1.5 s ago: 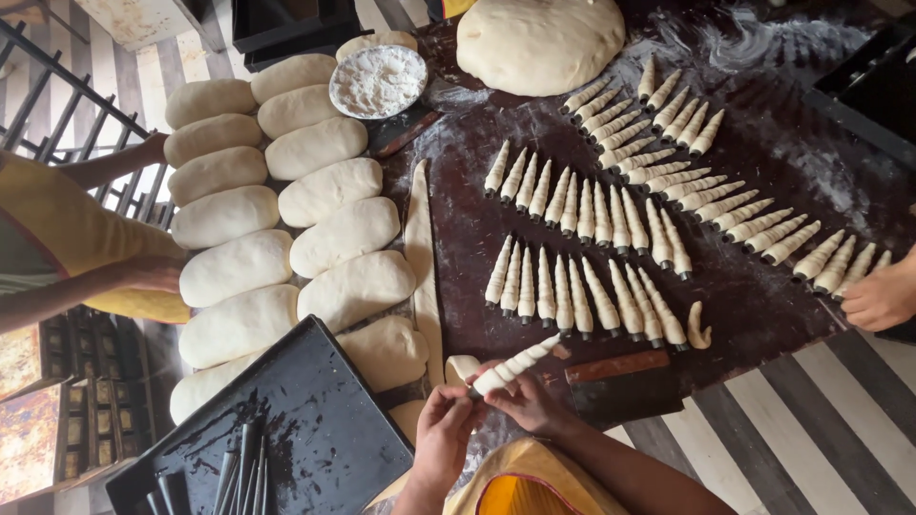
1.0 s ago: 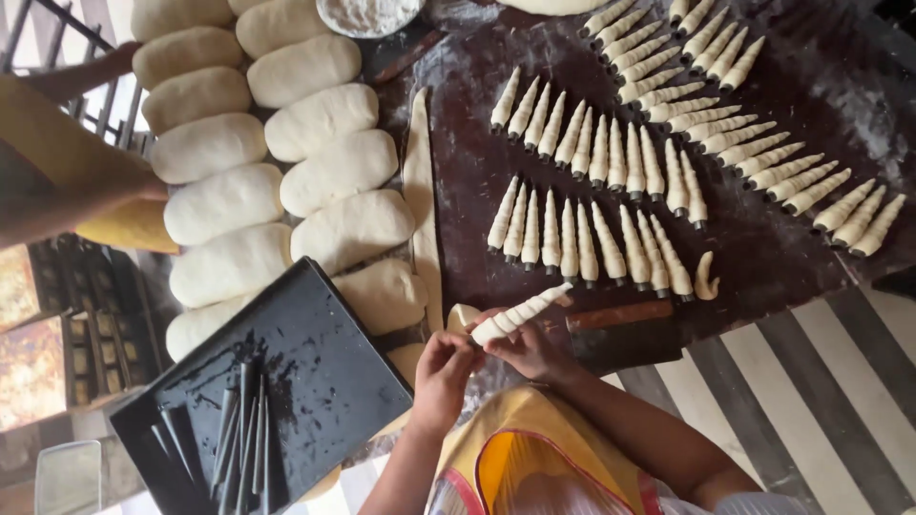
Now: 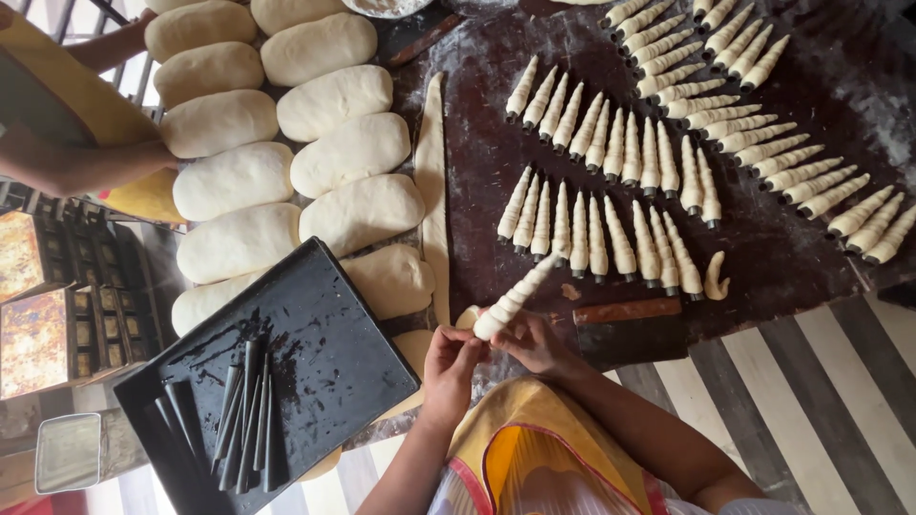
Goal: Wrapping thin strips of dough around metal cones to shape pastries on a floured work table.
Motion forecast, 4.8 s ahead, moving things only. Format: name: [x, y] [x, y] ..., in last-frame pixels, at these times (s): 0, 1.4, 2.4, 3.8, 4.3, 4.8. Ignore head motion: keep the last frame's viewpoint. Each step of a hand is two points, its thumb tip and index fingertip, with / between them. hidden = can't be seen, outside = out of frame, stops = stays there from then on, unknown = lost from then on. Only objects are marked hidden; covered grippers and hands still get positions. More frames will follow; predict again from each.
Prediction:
dough-wrapped metal cone: [515, 298] [527, 272] [494, 183] [501, 189] stops
metal cone mold: hidden hidden hidden hidden [334, 349] [478, 332]
thin dough strip: [468, 316] [468, 316] [468, 316] [482, 309] [488, 323] [497, 336]
left hand: [471, 340]/[470, 338] [523, 298]/[505, 280] [489, 211]/[476, 201] [283, 441]/[277, 443] [336, 389]/[328, 373] [455, 361]/[455, 340]
right hand: [493, 338]/[485, 315] [530, 322]/[509, 314] [533, 293]/[524, 278] [493, 284]/[478, 264] [510, 292]/[501, 287] [512, 314]/[500, 305]

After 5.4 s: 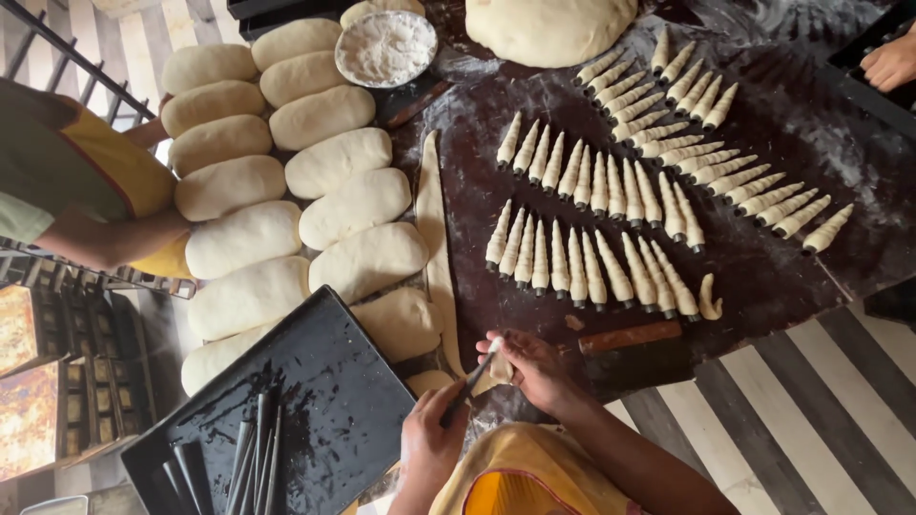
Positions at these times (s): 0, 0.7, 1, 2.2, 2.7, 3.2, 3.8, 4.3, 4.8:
metal cone mold: [474, 376] [486, 373] [489, 363] [496, 356] [502, 350] [512, 348] [516, 349] [520, 346] [520, 342]
thin dough strip: [495, 369] [500, 371] [497, 371] [505, 355] [503, 354] [513, 349] [518, 349] [522, 344] [519, 342]
left hand: [464, 407]/[467, 389] [473, 397]/[475, 380] [464, 394]/[472, 381] [442, 380]/[447, 375] [450, 376]/[457, 368] [459, 379]/[467, 372] stops
right hand: [509, 345]/[494, 333] [512, 341]/[498, 318] [509, 346]/[495, 330] [501, 359]/[491, 346] [503, 358]/[493, 345] [503, 364]/[494, 348] [501, 367]/[492, 349] [500, 368]/[491, 348] [496, 373]/[488, 353]

